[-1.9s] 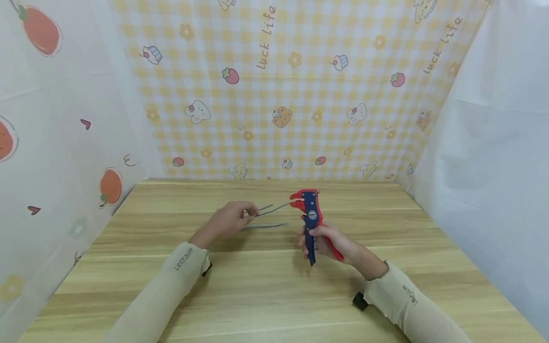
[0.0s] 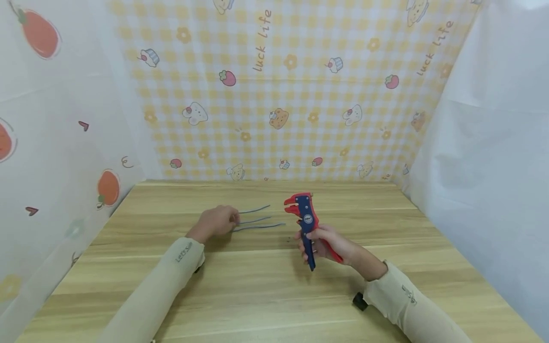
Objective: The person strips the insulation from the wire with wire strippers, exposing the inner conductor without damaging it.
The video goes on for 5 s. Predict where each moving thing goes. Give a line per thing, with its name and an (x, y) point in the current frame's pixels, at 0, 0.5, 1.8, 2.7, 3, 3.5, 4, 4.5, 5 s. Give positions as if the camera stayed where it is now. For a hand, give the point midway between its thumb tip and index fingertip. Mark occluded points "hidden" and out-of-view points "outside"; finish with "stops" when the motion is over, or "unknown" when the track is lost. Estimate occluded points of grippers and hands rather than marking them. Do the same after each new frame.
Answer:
thin blue wire: (247, 212) (247, 212) (247, 212) (241, 208) (240, 207) stops
left hand: (232, 226) (230, 228) (232, 212) stops

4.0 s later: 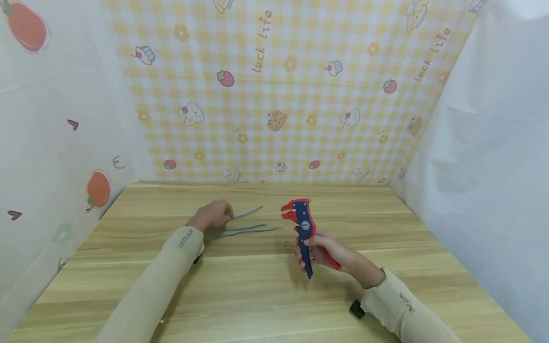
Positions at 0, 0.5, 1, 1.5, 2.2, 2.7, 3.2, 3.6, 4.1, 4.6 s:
thin blue wire: (241, 215) (241, 212) (243, 215) (252, 216) (256, 217) (258, 217) (259, 217) (259, 220) stops
left hand: (226, 220) (227, 219) (228, 218) (236, 220) (238, 222) (240, 223) (240, 224) stops

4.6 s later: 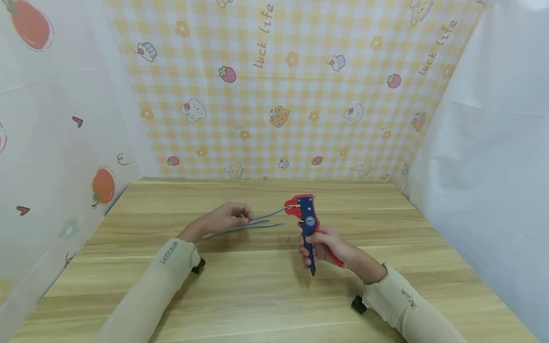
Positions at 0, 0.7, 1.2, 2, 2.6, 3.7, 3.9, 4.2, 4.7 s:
thin blue wire: (262, 217) (264, 216) (265, 217) (263, 222) (254, 215) (244, 214) stops
left hand: (246, 221) (248, 221) (247, 223) (241, 221) (235, 214) (224, 214) (225, 216) (224, 217) (224, 211)

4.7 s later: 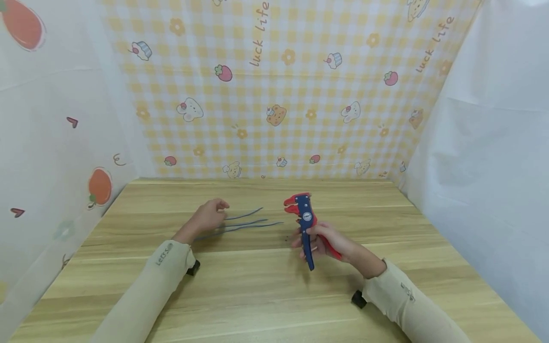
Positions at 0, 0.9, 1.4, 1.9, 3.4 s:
red and blue wire stripper: (307, 220) (307, 207) (301, 209) (295, 210) (294, 211)
left hand: (222, 211) (224, 205) (226, 207) (227, 209) (247, 202)
right hand: (297, 235) (302, 215) (300, 212) (301, 209) (297, 202)

